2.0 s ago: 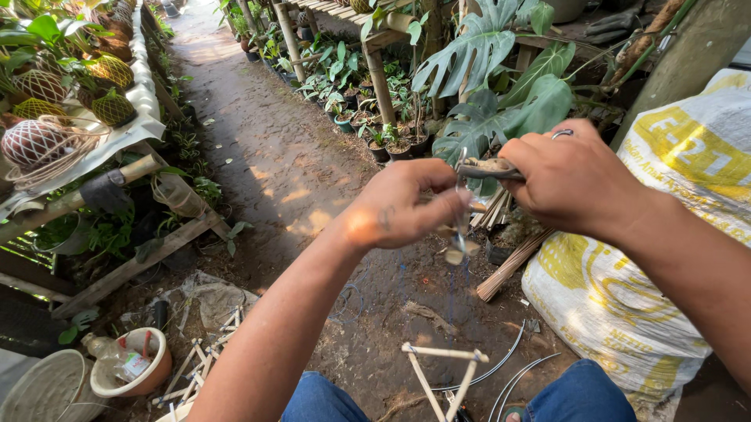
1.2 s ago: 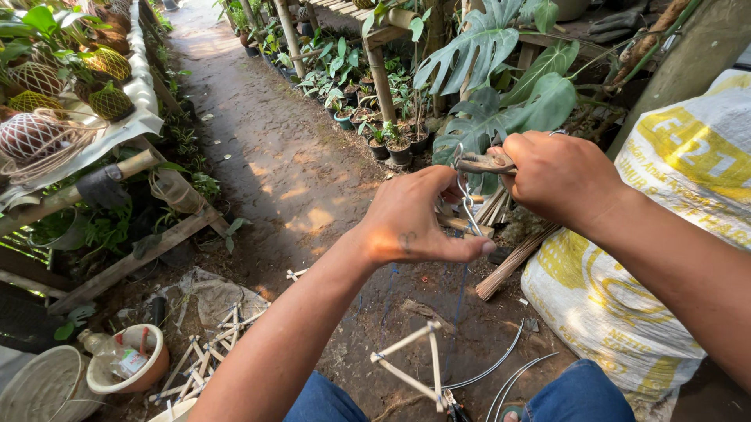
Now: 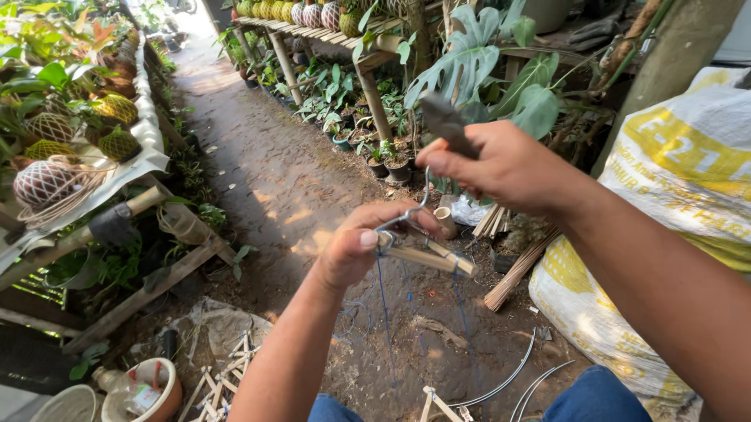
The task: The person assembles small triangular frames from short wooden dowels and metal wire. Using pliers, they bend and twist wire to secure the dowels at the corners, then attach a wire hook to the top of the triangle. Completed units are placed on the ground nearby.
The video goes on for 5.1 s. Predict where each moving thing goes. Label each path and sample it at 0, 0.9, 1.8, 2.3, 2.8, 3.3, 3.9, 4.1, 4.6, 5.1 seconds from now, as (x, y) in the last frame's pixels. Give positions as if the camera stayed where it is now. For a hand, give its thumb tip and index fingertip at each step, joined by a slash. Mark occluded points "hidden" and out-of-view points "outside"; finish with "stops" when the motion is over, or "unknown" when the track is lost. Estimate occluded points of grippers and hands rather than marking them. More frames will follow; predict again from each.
metal slip-joint pliers: (451, 129) (479, 81) (491, 186) (475, 134) (462, 132) (498, 182) (459, 157) (465, 158) (479, 149) (452, 165)
wooden triangle hanger with wire hook and blue strings: (425, 246) (425, 194) (387, 157) (385, 150) (384, 173) (384, 170) (392, 182) (393, 181) (410, 204) (411, 213)
left hand: (370, 238)/(433, 226) (416, 125)/(411, 114) (382, 70)/(382, 74) (363, 78)/(379, 72) (362, 118)/(367, 122) (384, 79)/(378, 90) (385, 112)/(399, 106) (398, 104)/(410, 101) (393, 163)/(412, 162) (410, 163)/(412, 166)
right hand: (440, 165)/(431, 170) (455, 108)/(456, 117) (476, 194)/(473, 210) (452, 150)/(448, 143) (427, 164)/(431, 154) (484, 185)/(477, 194) (431, 191)/(440, 182) (429, 191)/(440, 188) (457, 187)/(455, 180) (477, 189)/(463, 155)

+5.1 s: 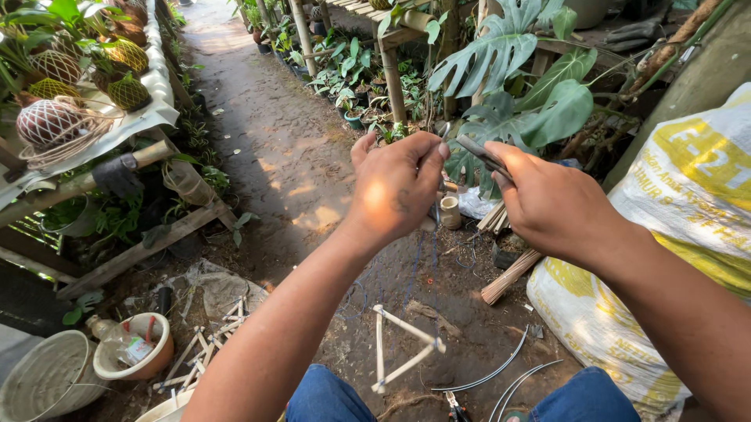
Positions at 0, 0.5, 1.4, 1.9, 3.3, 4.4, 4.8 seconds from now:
metal slip-joint pliers: (483, 156) (477, 160) (488, 161) (501, 148) (502, 185) (529, 132) (560, 127)
wooden triangle hanger with wire hook and blue strings: (437, 202) (445, 202) (458, 200) (468, 203) (460, 232) (431, 179) (417, 124)
left hand: (443, 148)/(444, 152) (445, 154)/(446, 162) (462, 173)/(456, 181) (479, 172)/(469, 191) (473, 218)/(476, 215) (433, 128)/(431, 127) (421, 60)/(405, 56)
right hand: (508, 184)/(496, 147) (506, 186)/(497, 141) (517, 182)/(525, 164) (530, 167)/(546, 156) (489, 205)/(507, 209) (490, 162)/(472, 154) (526, 152)/(512, 158)

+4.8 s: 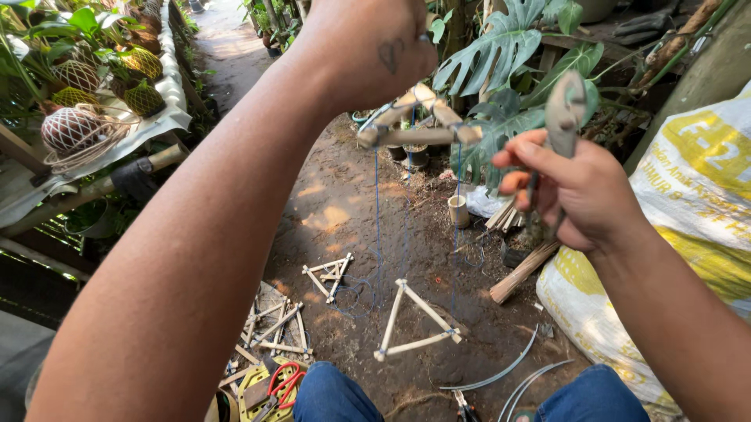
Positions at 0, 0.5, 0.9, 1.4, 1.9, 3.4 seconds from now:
metal slip-joint pliers: (563, 123) (562, 287) (564, 318) (574, 321) (557, 319) (540, 318)
wooden triangle hanger with wire hook and blue strings: (419, 122) (415, 87) (415, 200) (416, 310) (380, 290) (328, 213)
left hand: (422, 58)/(406, 55) outside/(401, 3) unknown
right hand: (529, 149)/(515, 155) (546, 284)/(540, 287) (550, 313)/(541, 315) (559, 313)/(553, 316) (544, 317)/(538, 319) (528, 318)/(522, 325)

